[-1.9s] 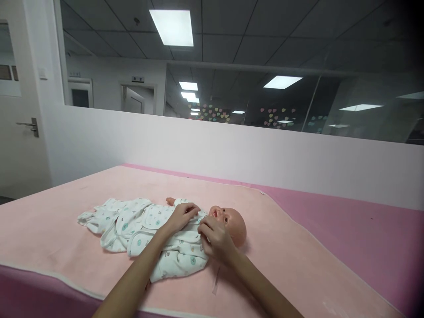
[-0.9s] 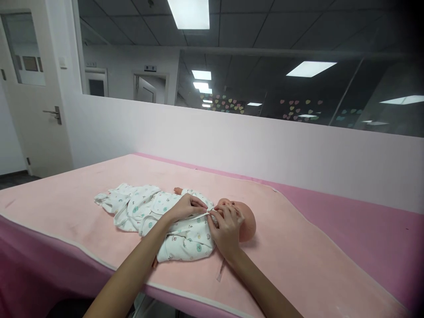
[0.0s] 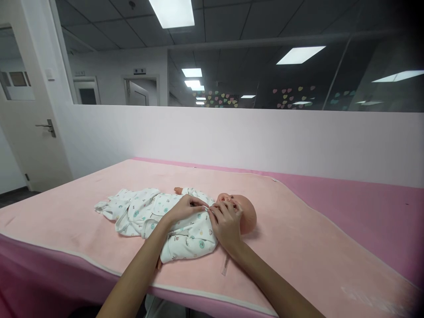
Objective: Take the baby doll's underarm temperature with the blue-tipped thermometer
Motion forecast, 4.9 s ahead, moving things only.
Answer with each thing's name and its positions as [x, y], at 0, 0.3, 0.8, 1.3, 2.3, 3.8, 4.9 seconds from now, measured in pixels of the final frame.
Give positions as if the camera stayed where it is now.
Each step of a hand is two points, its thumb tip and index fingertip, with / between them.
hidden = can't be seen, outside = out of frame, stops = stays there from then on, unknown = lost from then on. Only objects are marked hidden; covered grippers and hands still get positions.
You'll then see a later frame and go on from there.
left hand: [206, 208]/[210, 206] [207, 207]/[211, 204] [206, 207]/[210, 207] [207, 208]/[209, 204] [191, 205]/[194, 208] [187, 211]/[190, 208] [186, 212]/[192, 206]
right hand: [210, 209]/[210, 210] [211, 209]/[210, 210] [211, 209]/[209, 210] [213, 210]/[210, 209] [194, 212]/[188, 206] [196, 210]/[192, 211] [196, 211]/[191, 212]

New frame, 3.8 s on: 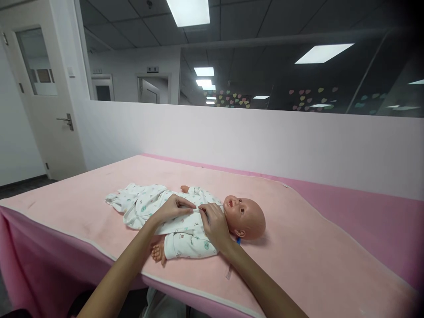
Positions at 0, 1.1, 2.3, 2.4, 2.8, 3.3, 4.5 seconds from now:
left hand: [193, 210]/[196, 208] [193, 212]/[199, 206] [195, 216]/[197, 212] [195, 217]/[198, 210] [194, 216]/[198, 212] [194, 213]/[198, 211] [192, 220]/[195, 209]

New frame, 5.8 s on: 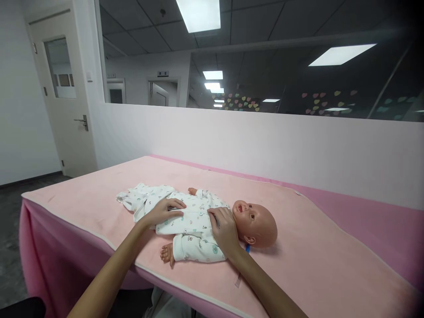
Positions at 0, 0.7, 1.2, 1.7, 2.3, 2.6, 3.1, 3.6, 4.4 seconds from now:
left hand: [184, 214]/[186, 212] [182, 211]/[186, 212] [182, 209]/[185, 211] [182, 207]/[184, 210] [184, 216]/[186, 214] [183, 211]/[185, 213] [183, 214]/[186, 210] [180, 205]/[181, 205] [181, 208]/[180, 209]

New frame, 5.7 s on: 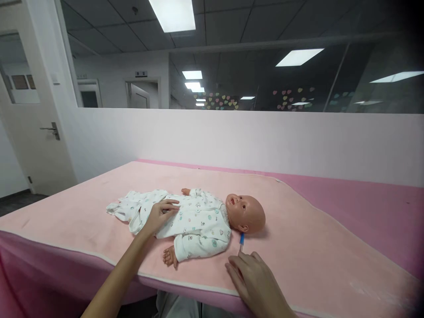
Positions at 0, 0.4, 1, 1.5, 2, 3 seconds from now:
blue-tipped thermometer: [240, 249] [247, 256] [260, 259] [226, 166] [253, 162] [223, 154]
right hand: [233, 261]/[234, 271] [260, 269]/[262, 277] [247, 238]/[253, 255] [242, 148]/[250, 156] [217, 164]/[223, 179] [211, 155]/[214, 161]

